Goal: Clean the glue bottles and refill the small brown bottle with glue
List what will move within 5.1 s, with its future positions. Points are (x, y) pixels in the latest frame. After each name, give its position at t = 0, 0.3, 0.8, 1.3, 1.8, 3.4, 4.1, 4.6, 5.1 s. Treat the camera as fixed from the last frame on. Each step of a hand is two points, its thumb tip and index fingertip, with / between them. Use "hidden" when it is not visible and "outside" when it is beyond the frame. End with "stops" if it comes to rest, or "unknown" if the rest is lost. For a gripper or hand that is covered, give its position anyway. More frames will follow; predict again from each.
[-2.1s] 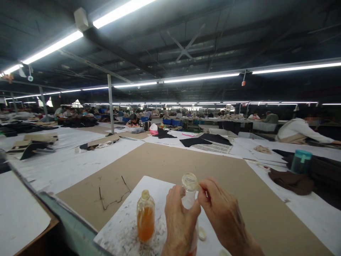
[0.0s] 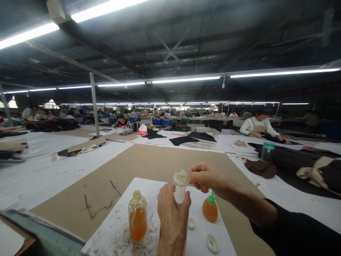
large clear glue bottle: (180, 208) (182, 208) (175, 209) (175, 210) (175, 210) (176, 214) stops
right hand: (192, 181)/(195, 186) (197, 179)/(199, 187) (197, 174)/(197, 183) (185, 177)/(182, 187) (188, 179)/(186, 187) (188, 188)/(180, 191) unknown

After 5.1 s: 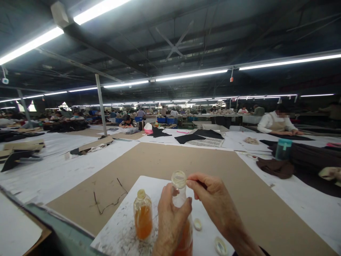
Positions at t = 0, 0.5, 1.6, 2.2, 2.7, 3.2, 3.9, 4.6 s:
large clear glue bottle: (180, 216) (178, 218) (178, 219) (177, 189) (178, 185) (176, 181) stops
large white bottle cap: (221, 246) (221, 246) (221, 246) (221, 246) (221, 246) (221, 246) outside outside
left hand: (187, 197)/(182, 192) (184, 198)/(178, 195) (183, 197)/(177, 195) (185, 172)/(180, 171) (184, 176)/(174, 165) outside/(218, 234) outside/(206, 249) outside
right hand: (189, 180)/(185, 188) (201, 171)/(197, 175) (228, 166)/(226, 168) (250, 213)/(249, 216) (243, 218)/(242, 224) (235, 237)/(235, 244) outside outside

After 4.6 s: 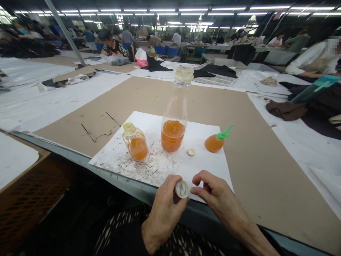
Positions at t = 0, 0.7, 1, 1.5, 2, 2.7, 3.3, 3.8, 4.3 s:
large white bottle cap: (182, 188) (182, 194) (179, 190) (184, 196) (179, 190) (182, 189) (185, 174) (187, 163) (187, 163)
left hand: (183, 197)/(184, 182) (179, 198)/(187, 188) (178, 198)/(181, 186) (180, 200)/(189, 192) (178, 196)/(182, 187) (181, 196)/(185, 187) (184, 171)/(189, 159) (216, 165)/(216, 155) (224, 146)/(218, 131)
right hand: (193, 187)/(195, 188) (187, 186)/(185, 191) (200, 192)/(197, 188) (185, 185)/(185, 184) (187, 189)/(187, 193) (200, 188)/(199, 186) (224, 163)/(223, 166) (248, 131)/(245, 133) (235, 125)/(232, 127)

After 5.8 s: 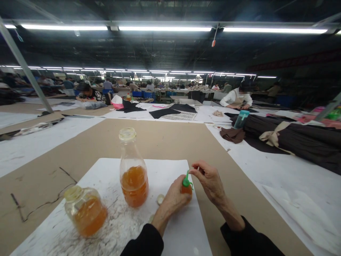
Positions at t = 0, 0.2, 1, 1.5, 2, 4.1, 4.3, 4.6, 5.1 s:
small amber glue bottle: (86, 211) (86, 211) (86, 211) (86, 211) (86, 211) (84, 208) (83, 211) (82, 215) (77, 222)
squeeze bottle with green nozzle: (186, 188) (187, 187) (185, 193) (183, 193) (183, 192) (170, 204) stops
left hand: (189, 197)/(191, 185) (192, 194)/(191, 187) (189, 196)/(189, 186) (186, 196)/(187, 183) (186, 197)/(188, 185) (88, 220)/(68, 195) unknown
right hand: (191, 169)/(192, 171) (203, 169)/(205, 171) (201, 168)/(202, 171) (190, 171)/(193, 176) (188, 174)/(188, 179) (71, 255)/(78, 255) (60, 232)/(62, 227) (56, 221)/(58, 210) (55, 220)/(54, 216)

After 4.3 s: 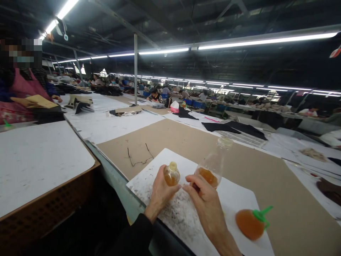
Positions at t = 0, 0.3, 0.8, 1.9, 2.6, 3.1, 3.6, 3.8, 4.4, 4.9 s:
small amber glue bottle: (172, 180) (172, 182) (170, 184) (171, 187) (172, 188) (177, 193) (175, 191) (176, 191) (177, 193) (178, 195)
right hand: (186, 185)/(184, 183) (179, 177)/(177, 171) (176, 176)/(174, 173) (177, 182)/(177, 177) (179, 181)/(175, 178) (187, 187)/(185, 179) (194, 193)/(196, 186) (184, 187)/(183, 182) (184, 184)/(180, 180) (191, 188)/(191, 177)

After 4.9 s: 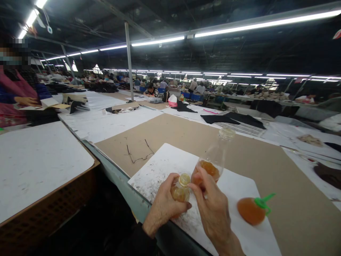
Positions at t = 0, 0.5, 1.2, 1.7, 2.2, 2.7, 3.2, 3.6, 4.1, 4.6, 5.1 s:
left hand: (189, 208)/(183, 180) (190, 205)/(183, 179) (193, 201)/(182, 179) (193, 201)/(181, 178) (194, 199)/(183, 178) (189, 205)/(186, 179) (185, 204)/(181, 174) (188, 200)/(185, 181) (186, 202)/(182, 175) (176, 197)/(179, 176) (187, 193)/(181, 177)
right hand: (193, 183)/(193, 171) (202, 189)/(202, 179) (193, 186)/(189, 177) (196, 189)/(194, 182) (191, 184)/(187, 181) (204, 186)/(200, 182) (191, 180)/(187, 177) (188, 181)/(183, 185) (203, 189)/(201, 187) (190, 183)/(187, 180) (183, 180)/(179, 180)

